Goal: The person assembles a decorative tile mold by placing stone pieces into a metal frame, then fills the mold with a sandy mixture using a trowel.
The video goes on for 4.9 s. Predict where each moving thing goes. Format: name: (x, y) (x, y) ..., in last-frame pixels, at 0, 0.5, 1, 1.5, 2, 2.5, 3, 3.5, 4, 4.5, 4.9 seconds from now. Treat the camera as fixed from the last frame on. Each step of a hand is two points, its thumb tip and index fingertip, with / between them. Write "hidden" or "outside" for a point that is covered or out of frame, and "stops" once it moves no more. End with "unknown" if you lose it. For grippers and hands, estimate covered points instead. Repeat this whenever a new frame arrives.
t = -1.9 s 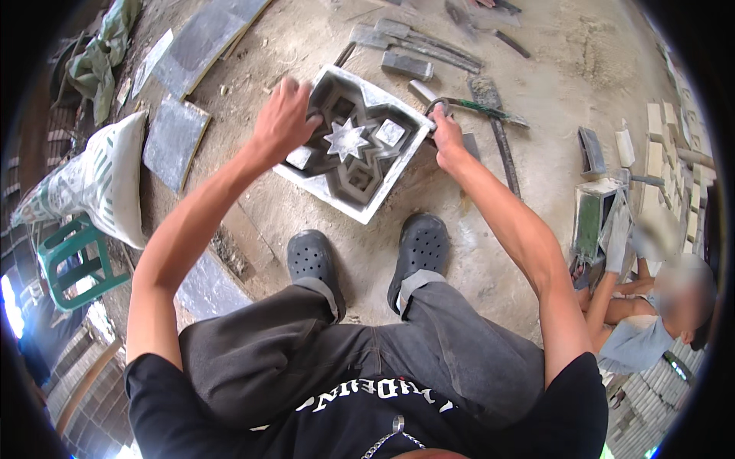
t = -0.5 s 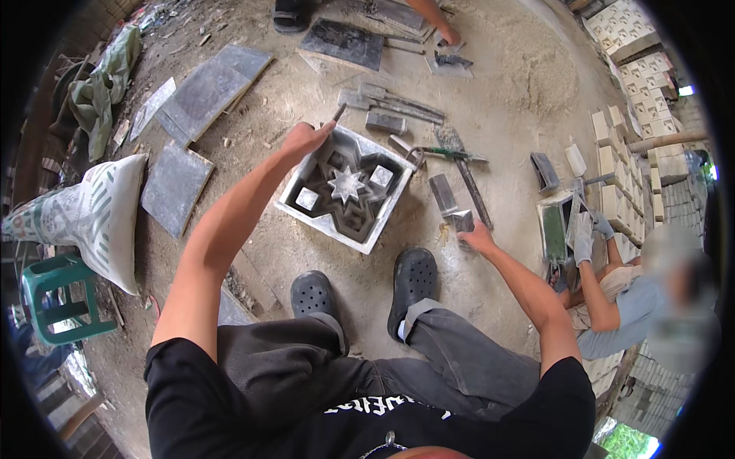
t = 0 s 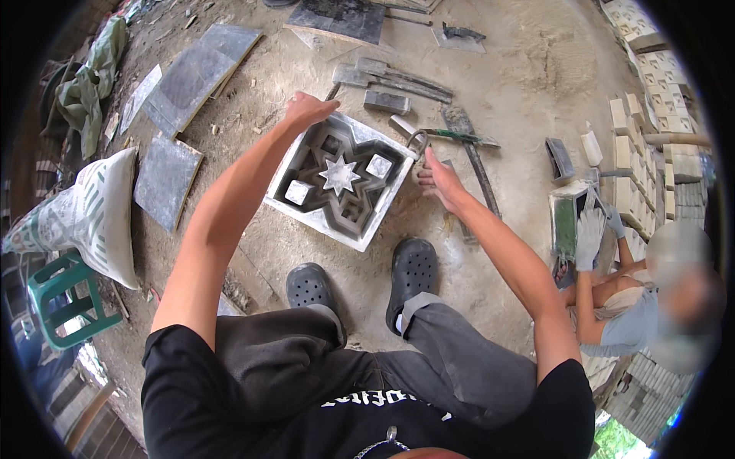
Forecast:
square metal star-pattern mold with ring handles: (340, 179) (342, 182) (338, 188) (339, 180) (338, 176) (340, 174) (338, 183) (325, 196) (329, 179) (343, 155) (334, 165)
left hand: (339, 104)/(309, 109) (346, 89)/(332, 108) (332, 81)/(323, 105) (342, 87)/(320, 108) (358, 193)/(328, 155) (358, 191)/(335, 155) (354, 206)/(334, 170) (346, 224)/(318, 193) (366, 198)/(331, 169) (359, 195)/(326, 170) (329, 219)/(313, 188)
right hand: (427, 153)/(420, 170) (425, 144)/(412, 149) (431, 142)/(414, 152) (413, 134)/(408, 149) (394, 137)/(408, 122) (379, 145)/(385, 135) (386, 154)/(380, 139) (370, 185)/(369, 172) (381, 173)/(378, 157) (363, 188)/(356, 172) (346, 217)/(342, 213)

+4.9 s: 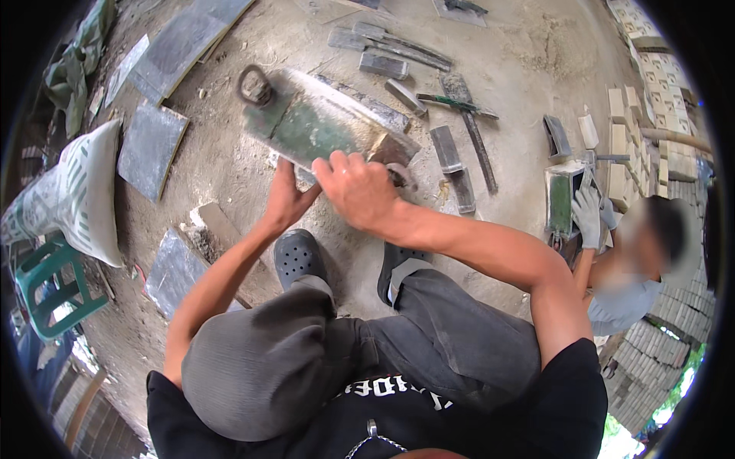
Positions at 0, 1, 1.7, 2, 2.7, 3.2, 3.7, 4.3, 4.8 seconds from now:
square metal star-pattern mold with ring handles: (325, 124) (317, 153) (301, 171) (302, 171) (303, 168) (298, 168) (300, 169) (297, 165) (298, 160)
square metal tube insert: hidden (362, 133) (390, 106) (398, 115) (384, 118) (376, 127) hidden hidden hidden
left hand: (318, 181)/(302, 149) (269, 142)/(234, 144) (255, 137)/(220, 141) (257, 131)/(223, 137) (259, 137)/(225, 133) (261, 139)/(222, 134) (262, 138)/(223, 133) (255, 140)/(221, 140) (260, 141)/(224, 131)
right hand: (337, 177)/(333, 171) (382, 135)/(362, 116) (405, 124)/(388, 92) (415, 125)/(397, 96) (405, 115)/(384, 91) (394, 136)/(361, 114) (384, 135)/(351, 125) (381, 139)/(363, 151) (456, 186)/(467, 175)

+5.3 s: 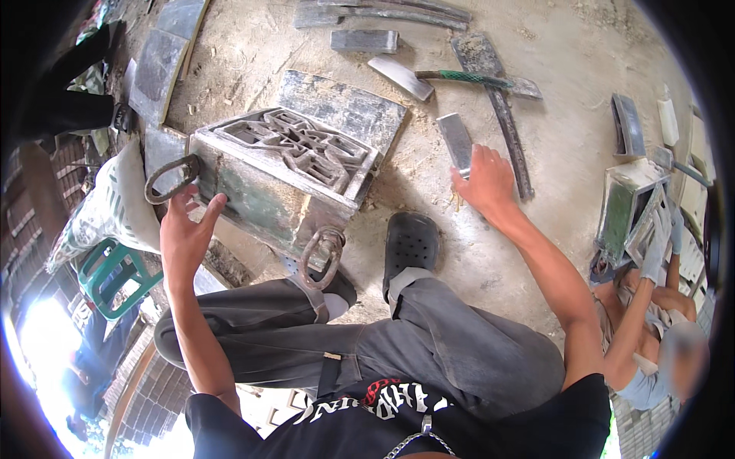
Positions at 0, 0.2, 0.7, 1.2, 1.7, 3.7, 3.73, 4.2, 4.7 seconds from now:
square metal tube insert: (457, 142) (454, 125) (376, 90) (363, 107) (346, 120) hidden hidden hidden hidden
triangular metal wedge insert: (479, 176) (479, 176) (479, 176) (479, 176) (479, 176) (475, 184) (476, 184) (491, 168) (411, 100)
left hand: (221, 198)/(191, 191) (221, 200)/(191, 192) (217, 210)/(185, 200) (214, 215)/(184, 203) (218, 209)/(185, 198) (218, 202)/(189, 194) stops
right hand: (455, 170)/(478, 150) (463, 153)/(479, 141) (392, 110)/(388, 93) (362, 102)/(358, 90) (352, 150)/(345, 134) (493, 215)/(494, 180) (494, 215)/(494, 180) (499, 187)/(503, 164) (440, 125)/(427, 110)

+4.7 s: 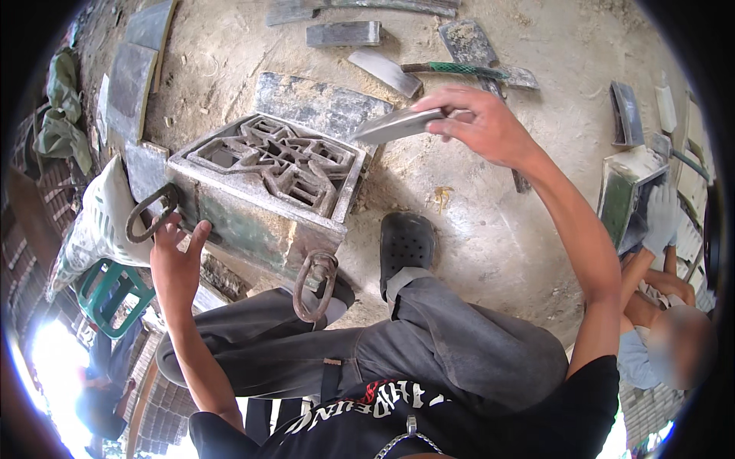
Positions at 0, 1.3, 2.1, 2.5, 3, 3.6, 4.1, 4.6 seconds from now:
triangular metal wedge insert: (399, 125) (338, 108) (309, 149) hidden hidden hidden hidden hidden
triangular metal wedge insert: (385, 72) (385, 72) (385, 72) (385, 72) (367, 64) (393, 62) (304, 53) (283, 71)
right hand: (431, 127)/(416, 110) (386, 128)/(366, 135) (372, 170)/(342, 149) (356, 171)/(351, 169) (375, 79)/(385, 74) (373, 61)/(396, 63) (306, 39)/(301, 20) (277, 46)/(287, 51)

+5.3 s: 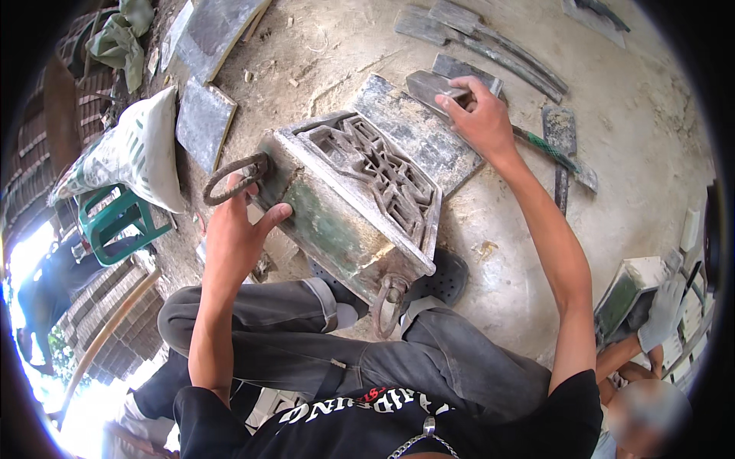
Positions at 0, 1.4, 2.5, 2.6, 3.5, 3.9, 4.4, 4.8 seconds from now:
triangular metal wedge insert: (436, 92) (373, 103) (370, 100) (374, 99) (365, 94) (366, 108) (350, 120) (344, 119)
right hand: (440, 102)/(452, 84) (377, 71)/(385, 88) (373, 86)/(362, 77) (373, 89)/(361, 81) (355, 72)/(346, 64) (352, 92)/(345, 84) (333, 98)/(330, 78) (337, 93)/(338, 87)

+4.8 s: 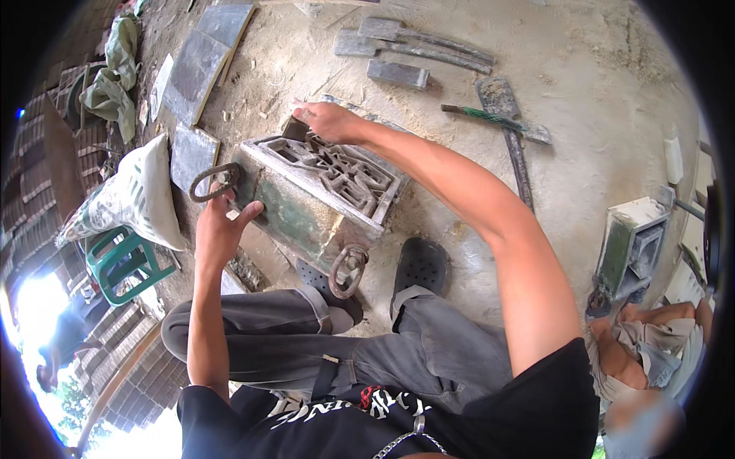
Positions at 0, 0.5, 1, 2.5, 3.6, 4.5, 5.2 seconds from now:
square metal tube insert: (397, 75) (397, 75) (397, 75) (397, 75) (397, 72) (305, 118) (294, 131)
left hand: (259, 206)/(228, 193) (264, 204)/(231, 193) (263, 203)/(229, 190) (270, 177)/(293, 164) (263, 192)/(288, 179) (279, 197)/(305, 182) (286, 193)/(312, 178)
right hand: (293, 112)/(298, 109) (297, 117)/(297, 101) (290, 133)/(288, 121) (416, 83)/(424, 59) (415, 90)/(424, 64) (324, 115)/(314, 89) (303, 138)/(277, 116)

